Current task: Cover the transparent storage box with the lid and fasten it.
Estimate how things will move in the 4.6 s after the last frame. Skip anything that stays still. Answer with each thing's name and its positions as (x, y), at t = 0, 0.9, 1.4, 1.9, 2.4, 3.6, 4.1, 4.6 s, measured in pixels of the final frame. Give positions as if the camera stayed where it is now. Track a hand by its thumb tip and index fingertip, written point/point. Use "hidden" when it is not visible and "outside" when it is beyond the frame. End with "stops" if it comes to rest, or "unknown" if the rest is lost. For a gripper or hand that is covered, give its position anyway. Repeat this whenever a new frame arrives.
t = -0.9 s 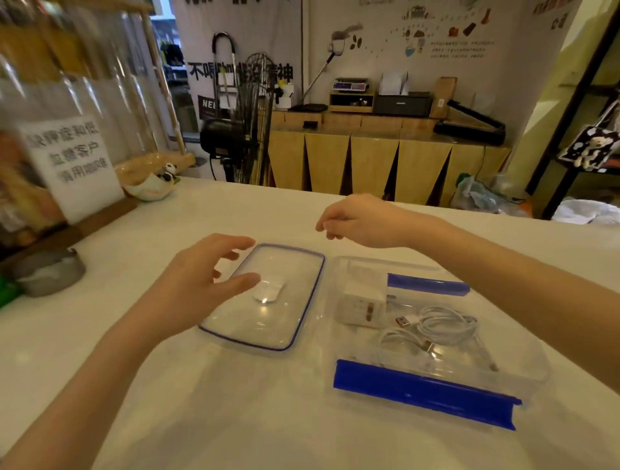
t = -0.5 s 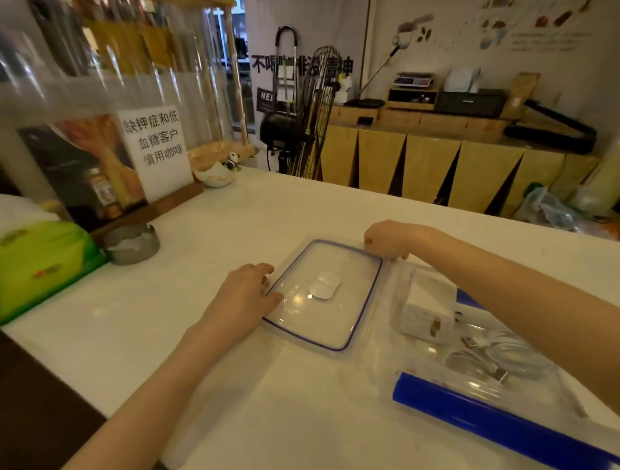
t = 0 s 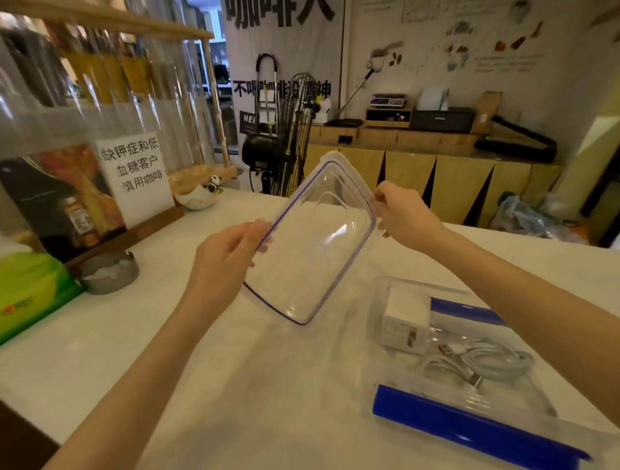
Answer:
clear plastic lid with blue rim: (312, 237) (499, 334) (484, 334) (482, 340) (481, 340) (476, 339) (462, 336) (468, 337)
left hand: (264, 218)/(278, 222) (475, 397)/(480, 356) (457, 391)/(465, 350) (455, 405)/(456, 361) (453, 452)/(451, 354) (466, 290)/(470, 297) (463, 285)/(423, 291) (471, 285)/(444, 288)
right hand: (371, 200)/(369, 201) (590, 322)/(581, 286) (574, 323)/(560, 294) (580, 332)/(566, 301) (525, 459)/(499, 366) (505, 303)/(489, 298) (469, 278)/(472, 299) (470, 281)/(469, 286)

